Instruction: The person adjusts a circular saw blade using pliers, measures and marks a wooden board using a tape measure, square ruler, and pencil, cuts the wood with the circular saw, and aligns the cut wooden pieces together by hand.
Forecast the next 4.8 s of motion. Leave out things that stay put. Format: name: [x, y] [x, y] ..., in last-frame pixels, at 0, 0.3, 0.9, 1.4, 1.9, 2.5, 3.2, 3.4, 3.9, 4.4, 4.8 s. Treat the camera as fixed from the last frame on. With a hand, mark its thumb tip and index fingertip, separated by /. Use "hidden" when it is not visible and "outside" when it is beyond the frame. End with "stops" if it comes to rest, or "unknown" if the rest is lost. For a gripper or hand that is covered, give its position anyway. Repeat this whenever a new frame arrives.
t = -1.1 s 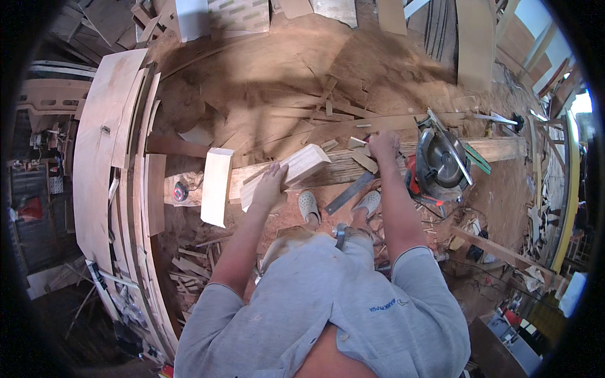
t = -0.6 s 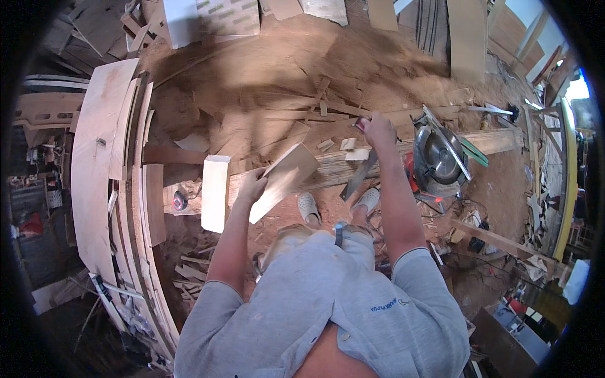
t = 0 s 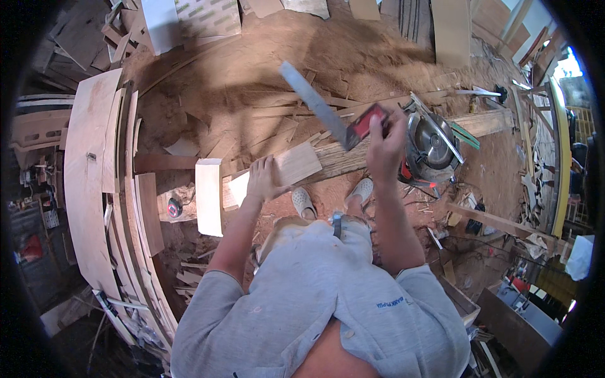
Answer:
flat light wooden board: [276, 174] [275, 175] [275, 175] [276, 176] [282, 178] [281, 182] [292, 181] [296, 182] [295, 181] [288, 180] [296, 174]
try square with red handle: [326, 113] [293, 161] [301, 157] [310, 154] [363, 138] stops
left hand: [291, 189]/[271, 155] [327, 205]/[309, 168] [313, 197]/[304, 183] [297, 193]/[284, 162] [295, 187]/[294, 157] [321, 188]/[324, 158] [334, 175]/[335, 162] [330, 183]/[331, 165] [306, 200]/[300, 184] [291, 197]/[292, 178] [273, 199]/[283, 177]
right hand: [379, 117]/[387, 106] [328, 181]/[326, 178] [317, 182]/[315, 188] [325, 180]/[322, 183] [362, 164]/[363, 166] [361, 171]/[367, 170] [371, 182]/[372, 182] [366, 185]/[367, 185] [359, 189]/[360, 187] [351, 189]/[353, 187] [331, 194]/[334, 193]

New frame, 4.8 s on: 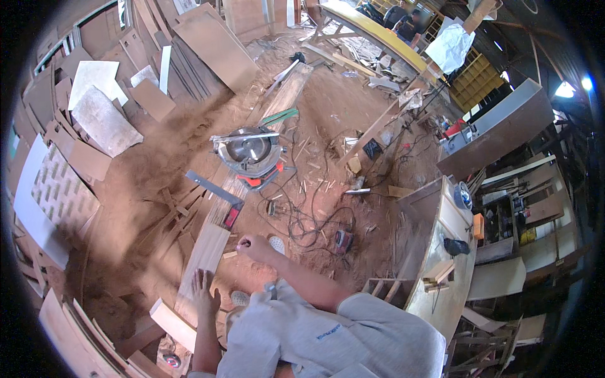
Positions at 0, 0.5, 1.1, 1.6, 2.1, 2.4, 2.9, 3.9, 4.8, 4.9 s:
left hand: [216, 292]/[204, 271] [205, 302]/[198, 289] [191, 320]/[183, 314] [201, 338]/[194, 335] [208, 340]/[202, 338] [206, 337]/[197, 333] [219, 318]/[211, 315] [224, 278]/[207, 266] [200, 347]/[194, 347] [195, 358]/[191, 358]
right hand: [237, 248]/[240, 246] [226, 244]/[229, 242] [209, 250]/[212, 243] [198, 275]/[201, 267] [202, 278]/[203, 268] [205, 269]/[206, 259] [215, 248]/[215, 240] [232, 233]/[231, 228] [216, 249]/[211, 239] [216, 249]/[212, 237]

